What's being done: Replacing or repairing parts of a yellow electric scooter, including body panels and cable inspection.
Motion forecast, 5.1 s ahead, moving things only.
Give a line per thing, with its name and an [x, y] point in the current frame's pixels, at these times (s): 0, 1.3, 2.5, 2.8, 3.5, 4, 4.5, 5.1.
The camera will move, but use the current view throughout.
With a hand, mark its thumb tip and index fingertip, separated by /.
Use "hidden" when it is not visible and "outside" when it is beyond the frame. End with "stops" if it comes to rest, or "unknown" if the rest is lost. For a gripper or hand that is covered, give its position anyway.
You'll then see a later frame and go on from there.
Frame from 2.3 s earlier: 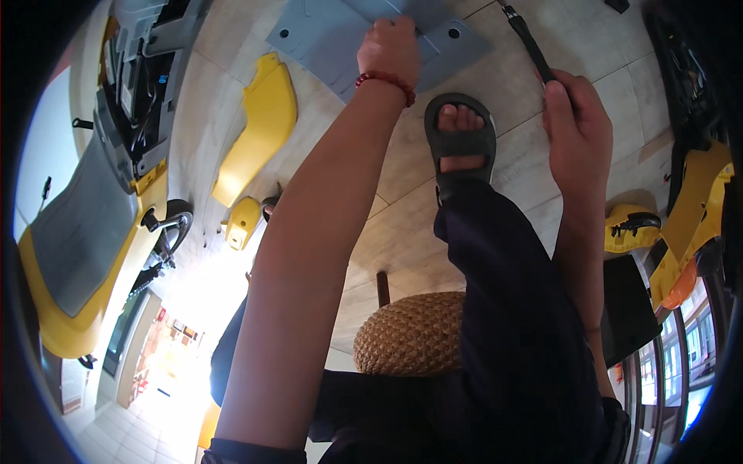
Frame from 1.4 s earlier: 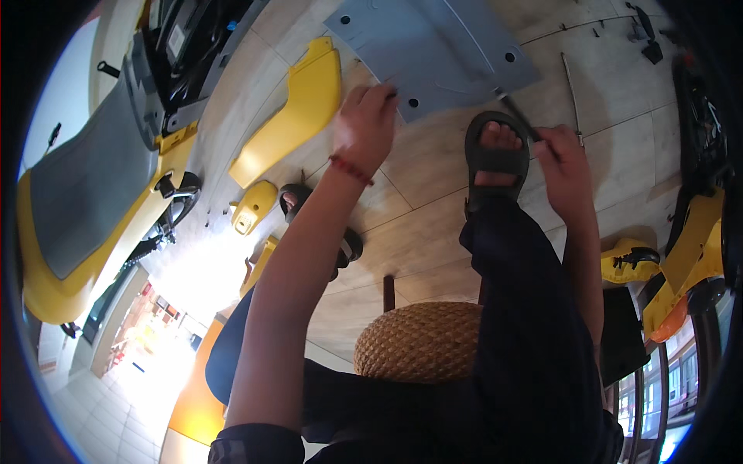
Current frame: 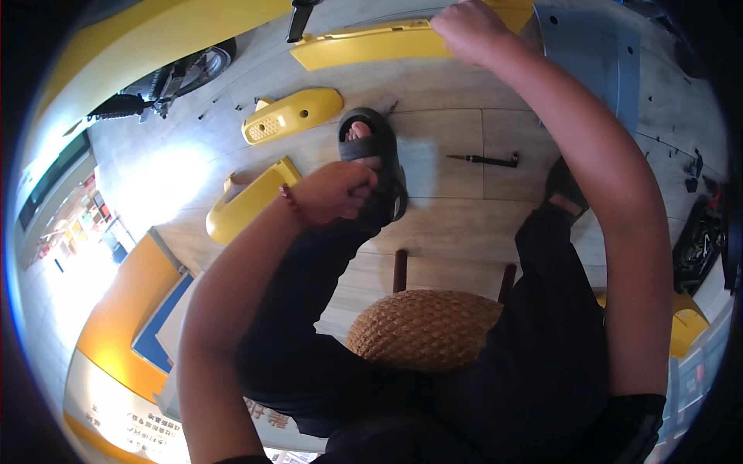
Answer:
long curved yellow side panel: [401, 42] [455, 40] [478, 41] stops
left hand: [372, 179]/[373, 188] [422, 41]/[418, 37] [423, 25]/[419, 24] outside outside outside outside outside
right hand: [456, 57]/[447, 29] [541, 102]/[538, 80] [604, 60]/[597, 45] [645, 22]/[629, 8] unknown

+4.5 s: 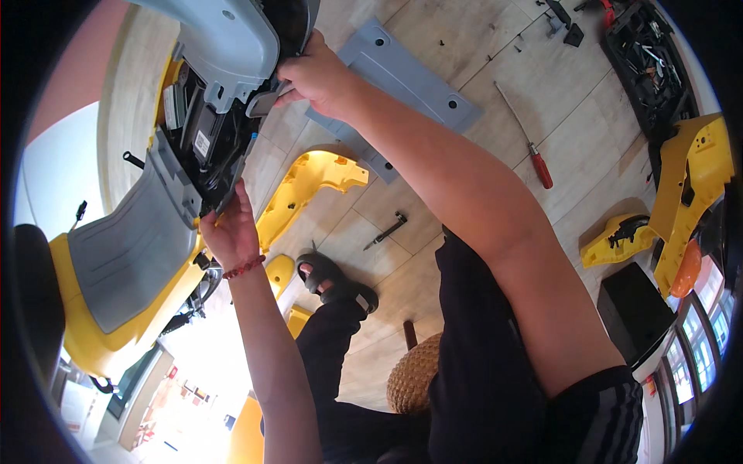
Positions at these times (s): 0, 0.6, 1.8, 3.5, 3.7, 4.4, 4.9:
left hand: [210, 209]/[217, 186] [207, 209]/[215, 190] [204, 208]/[217, 186] [217, 0]/outside [217, 0]/outside [252, 69]/[183, 31] [314, 293]/[309, 269]
right hand: [271, 71]/[289, 37] [276, 56]/[291, 32] outside outside outside outside outside

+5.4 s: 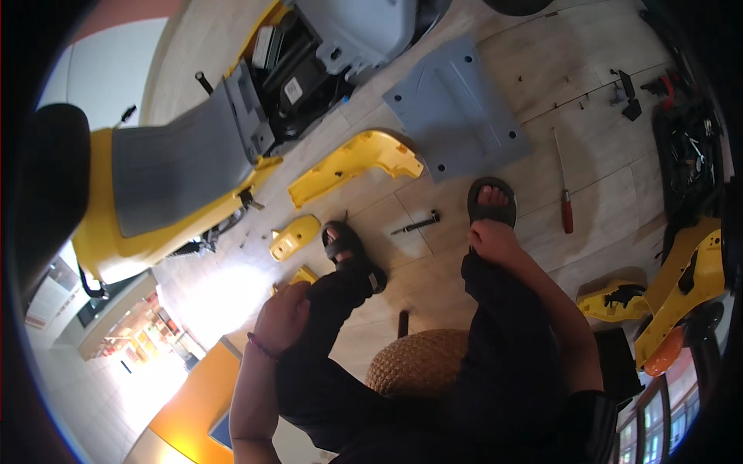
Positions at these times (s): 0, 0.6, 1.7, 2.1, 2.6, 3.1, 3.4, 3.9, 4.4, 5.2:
left hand: [305, 305]/[307, 286] [309, 332]/[308, 307] [317, 346]/[310, 328] [339, 333]/[331, 320] [371, 326]/[365, 313] [372, 325]/[366, 312] [376, 322]/[371, 310] [371, 311]/[375, 292] [377, 302]/[378, 279] [353, 305]/[361, 293]
right hand: [470, 232]/[475, 230] [472, 206]/[475, 205] [475, 205]/[480, 205] [412, 169]/[423, 169] [272, 120]/[289, 112] [267, 109]/[295, 102] [275, 111]/[296, 101] [326, 276]/[339, 239] [364, 287]/[348, 272] [367, 286]/[369, 275]

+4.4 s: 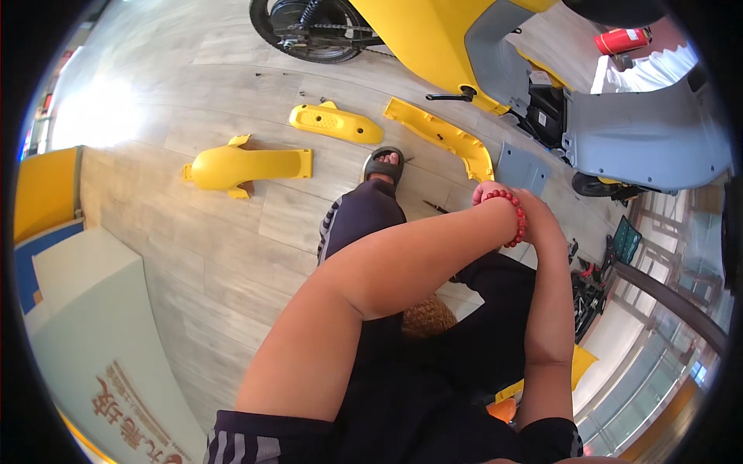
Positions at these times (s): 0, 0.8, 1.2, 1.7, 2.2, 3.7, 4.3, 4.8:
left hand: [498, 233]/[496, 221] [484, 222]/[481, 220] [487, 223]/[478, 220] [490, 224]/[477, 221] [484, 226]/[476, 223] [479, 221]/[471, 219] [485, 226]/[475, 225] [487, 226]/[475, 223]
right hand: [506, 219]/[501, 204] [505, 220]/[505, 215] [511, 224]/[508, 221] [512, 226]/[508, 224] [511, 227]/[507, 225] [508, 224]/[505, 223] [515, 227]/[512, 226] [515, 225]/[511, 224]

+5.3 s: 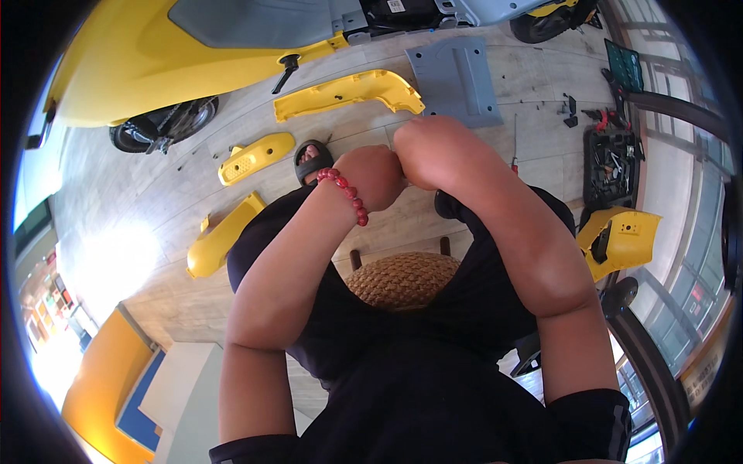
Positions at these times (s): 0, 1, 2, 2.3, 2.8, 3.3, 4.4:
black-handled screwdriver: hidden [399, 157] [399, 157] [399, 158] [426, 162] [453, 178] [484, 167]
left hand: [395, 176]/[389, 179] [363, 151]/[358, 130] [369, 156]/[369, 154] [382, 165]/[380, 160] [411, 176]/[411, 170] [405, 165]/[411, 160] [333, 144]/[329, 135]
right hand: [421, 163]/[419, 161] [430, 139]/[435, 132] [481, 137]/[496, 122] [501, 153]/[516, 151] [482, 150]/[492, 143] [479, 185]/[485, 186] [481, 202]/[479, 197]

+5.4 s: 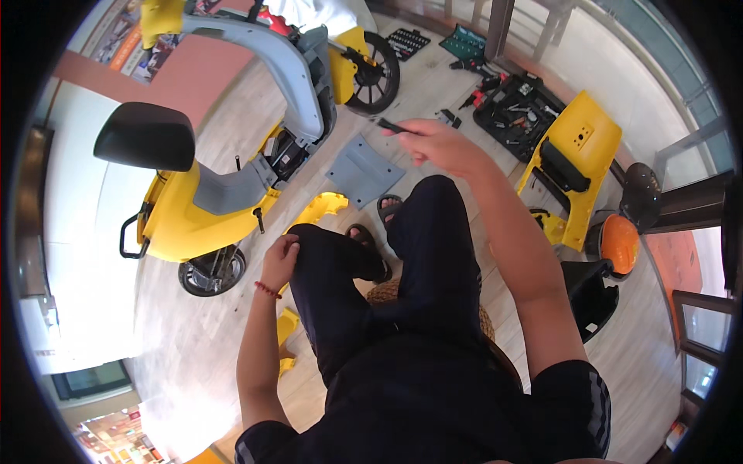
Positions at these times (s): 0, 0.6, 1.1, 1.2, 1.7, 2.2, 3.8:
black-handled screwdriver: [392, 126] [390, 115] [374, 73] [370, 75] [360, 75] [347, 83] [342, 95]
left hand: [296, 245]/[296, 237] [336, 186]/[338, 186] [365, 79]/[374, 78] [362, 80]/[372, 79] [349, 91]/[355, 87] [333, 90]/[336, 86] [327, 79]/[335, 73]
right hand: [399, 138]/[384, 137] [410, 128]/[400, 128] [387, 86]/[383, 89] [385, 92]/[381, 95] [377, 86]/[374, 89] [357, 78]/[356, 84] [349, 69]/[340, 64]

